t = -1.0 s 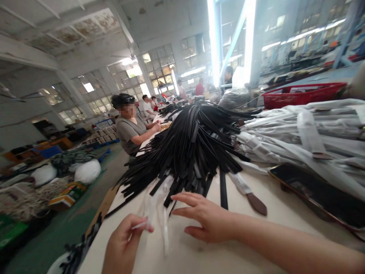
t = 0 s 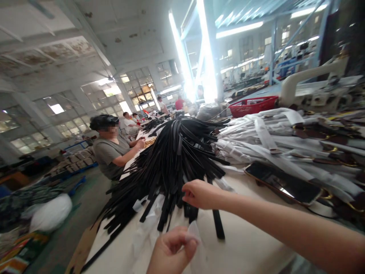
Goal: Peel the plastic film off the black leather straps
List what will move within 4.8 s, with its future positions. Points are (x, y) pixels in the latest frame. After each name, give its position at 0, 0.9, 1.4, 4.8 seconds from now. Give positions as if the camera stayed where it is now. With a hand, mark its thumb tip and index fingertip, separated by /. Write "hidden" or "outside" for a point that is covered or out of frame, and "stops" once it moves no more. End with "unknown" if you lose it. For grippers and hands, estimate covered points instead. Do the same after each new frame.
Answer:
clear plastic film sleeve: (195, 244) (176, 206) (180, 206) hidden
black leather strap: hidden hidden (204, 168) outside
left hand: (194, 243)/(195, 248) (179, 199)/(177, 204) (181, 199)/(183, 205) unknown

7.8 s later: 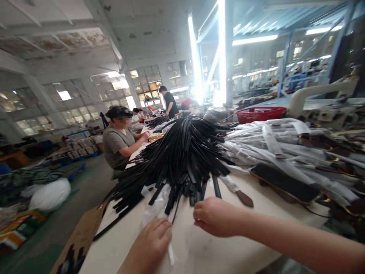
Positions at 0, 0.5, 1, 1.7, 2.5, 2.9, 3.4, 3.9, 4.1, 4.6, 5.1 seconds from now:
clear plastic film sleeve: (159, 212) (165, 203) (170, 194) (187, 187) (184, 189) (192, 197) (186, 198) (186, 196) (188, 198) (181, 196) (173, 192)
black leather strap: hidden hidden hidden hidden hidden hidden hidden hidden hidden (192, 165) (193, 147)
right hand: (199, 227)/(203, 229) (171, 227)/(163, 206) (183, 191)/(175, 195) (189, 192)/(184, 186) (187, 191)/(186, 188) (186, 196)/(192, 199) (185, 191)/(191, 195) (187, 189)/(192, 192) (185, 196)/(193, 196) (183, 164)/(185, 176) (185, 151)/(187, 153)

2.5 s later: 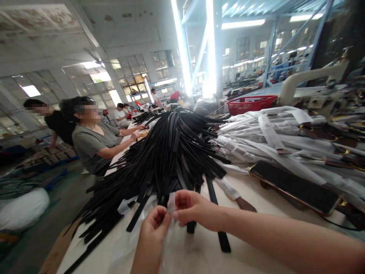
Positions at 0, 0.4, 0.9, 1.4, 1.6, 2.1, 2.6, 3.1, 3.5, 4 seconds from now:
clear plastic film sleeve: (171, 209) (181, 219) (174, 221) (173, 219) (176, 221) (166, 221) (156, 214) (163, 221) (171, 227) (171, 232)
black leather strap: hidden hidden hidden hidden hidden (181, 172) (181, 147) (186, 175) (193, 190) (190, 190)
left hand: (172, 213)/(167, 218) (179, 226)/(176, 225) (169, 222)/(171, 225) (181, 233)/(175, 235) (181, 227)/(181, 222) (165, 215)/(168, 219) (154, 214)/(159, 213) (165, 218)/(161, 225) (174, 221)/(166, 228) (175, 220)/(174, 226)
right hand: (173, 219)/(172, 208) (173, 220)/(182, 219) (172, 214)/(180, 215) (174, 208)/(181, 210) (172, 219)/(182, 216) (169, 171)/(173, 186) (172, 153)/(174, 155) (170, 202)/(180, 204) (173, 210)/(180, 210) (174, 219)/(181, 214)

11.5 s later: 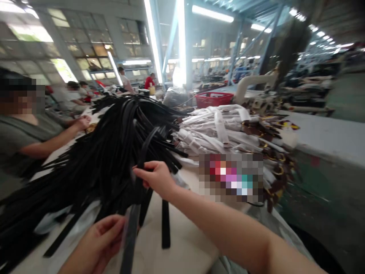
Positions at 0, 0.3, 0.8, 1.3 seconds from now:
clear plastic film sleeve: (131, 228) (125, 248) (119, 256) (112, 247)
black leather strap: (139, 175) (134, 189) (130, 193) (117, 212)
left hand: (127, 225)/(127, 228) (127, 223)/(126, 230) (125, 224)/(121, 235) (115, 220)/(113, 232)
right hand: (129, 173)/(129, 174) (125, 184)/(129, 188) (125, 183)/(126, 190) (113, 198)/(117, 203)

